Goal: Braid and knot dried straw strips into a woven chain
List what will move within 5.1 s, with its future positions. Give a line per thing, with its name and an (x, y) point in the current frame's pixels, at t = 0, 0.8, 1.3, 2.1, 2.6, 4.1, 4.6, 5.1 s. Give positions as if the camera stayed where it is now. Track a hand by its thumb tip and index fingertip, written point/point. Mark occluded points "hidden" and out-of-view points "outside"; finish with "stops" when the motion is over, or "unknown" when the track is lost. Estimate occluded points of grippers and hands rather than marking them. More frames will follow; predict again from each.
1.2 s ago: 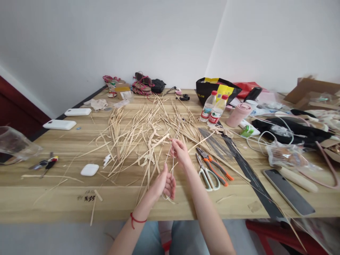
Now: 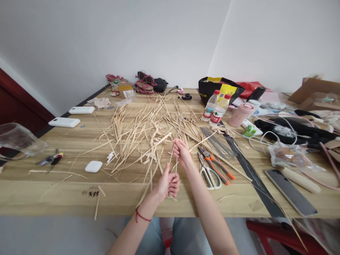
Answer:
thin pale straw strands: (175, 160) (177, 159) (177, 159) (180, 161) (182, 161) (183, 164) stops
left hand: (167, 162)/(174, 181) (171, 164)/(174, 183) (173, 165)/(175, 184) (177, 169)/(179, 187) (179, 170)/(179, 187) (176, 174)/(176, 191) (176, 174)/(176, 189) (177, 174)/(180, 189)
right hand: (175, 141)/(175, 143) (178, 140)/(176, 143) (178, 141)/(176, 143) (180, 140)/(178, 142) (182, 139)/(180, 141) (188, 136)/(186, 140) (189, 137)/(188, 141) (189, 136)/(189, 140)

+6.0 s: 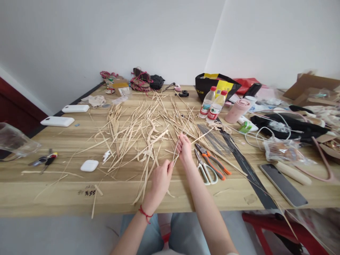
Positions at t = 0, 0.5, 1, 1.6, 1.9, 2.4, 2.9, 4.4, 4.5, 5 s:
thin pale straw strands: (176, 153) (175, 153) (174, 152) (174, 153) (173, 154) (172, 154) (172, 154) (170, 157) stops
left hand: (174, 165)/(171, 172) (169, 162)/(168, 169) (172, 163)/(175, 155) (171, 166)/(171, 156) (171, 164)/(170, 157) (166, 164)/(170, 156) (169, 166)/(169, 158) (161, 165)/(159, 170) (159, 164)/(159, 168) (163, 164)/(161, 167)
right hand: (180, 135)/(180, 138) (182, 134)/(182, 139) (177, 137)/(177, 140) (178, 135)/(179, 139) (176, 136)/(177, 140) (174, 137)/(175, 141) (176, 136)/(176, 140) (183, 135)/(182, 141) (183, 135)/(182, 141) (188, 134)/(187, 141)

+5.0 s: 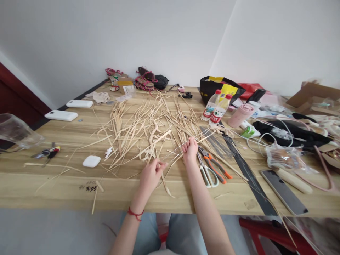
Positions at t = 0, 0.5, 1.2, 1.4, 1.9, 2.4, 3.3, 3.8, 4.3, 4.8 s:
left hand: (166, 164)/(163, 167) (170, 174)/(161, 176) (170, 175)/(163, 179) (171, 175)/(164, 180) (172, 176)/(165, 183) stops
right hand: (192, 136)/(190, 142) (187, 137)/(188, 142) (183, 138)/(185, 142) stops

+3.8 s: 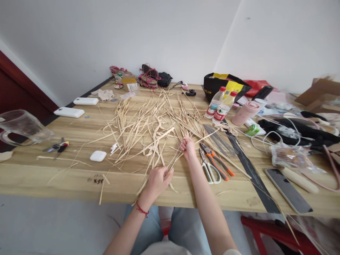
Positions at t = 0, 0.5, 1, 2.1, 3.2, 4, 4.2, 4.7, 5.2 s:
left hand: (173, 170)/(167, 179) (173, 170)/(168, 179) (174, 171)/(167, 179) (163, 171)/(170, 161) (139, 179)/(147, 169) (138, 180)/(146, 170) (141, 181)/(147, 170) (147, 172)/(147, 182) (152, 172)/(151, 171)
right hand: (184, 137)/(186, 140) (184, 136)/(186, 140) (185, 136)/(186, 140) (182, 135)/(180, 136) (201, 131)/(201, 129) (196, 131)/(197, 129) (198, 131)/(199, 129) (202, 131)/(204, 127) (199, 131)/(199, 127)

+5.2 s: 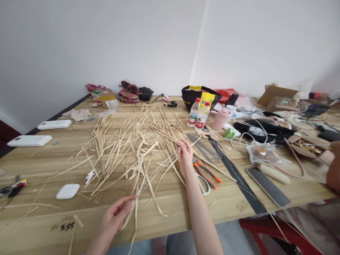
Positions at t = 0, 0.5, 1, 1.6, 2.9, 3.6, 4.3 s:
thin pale straw strands: (158, 174) (159, 176) (160, 176) (158, 176) (150, 170) stops
left hand: (135, 202)/(136, 198) (135, 203)/(135, 206) (138, 204)/(138, 207) (134, 204)/(135, 206) (135, 197)/(134, 198) (138, 194)/(138, 194) (138, 193)/(137, 194)
right hand: (181, 143)/(182, 140) (181, 143)/(182, 139) (183, 143)/(185, 140) (180, 144)/(183, 145) (167, 146)/(163, 151) (167, 147)/(162, 156) (164, 148)/(160, 155)

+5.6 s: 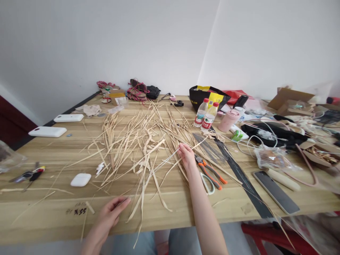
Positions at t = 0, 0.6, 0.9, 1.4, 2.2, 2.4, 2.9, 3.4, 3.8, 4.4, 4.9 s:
thin pale straw strands: (157, 169) (156, 169) (156, 169) (157, 169) (160, 171) (161, 169) (156, 170) (155, 174) (158, 177) (176, 180) (191, 188)
left hand: (131, 200)/(129, 203) (129, 196)/(128, 199) (131, 196)/(128, 199) (132, 195)/(130, 197) (136, 203)/(136, 199) (141, 197)/(141, 195) (151, 173)/(157, 177) (155, 174)/(165, 183) (155, 161)/(158, 174) (169, 183)/(168, 190) (189, 194)/(190, 184)
right hand: (180, 146)/(181, 146) (180, 145)/(181, 146) (180, 146)/(182, 147) (181, 146)/(182, 147) (185, 145)/(186, 145) (185, 144)/(184, 143) (157, 162)/(156, 156) (156, 166)/(154, 160) (160, 158)/(157, 167) (188, 183)/(184, 187) (197, 190)/(191, 185)

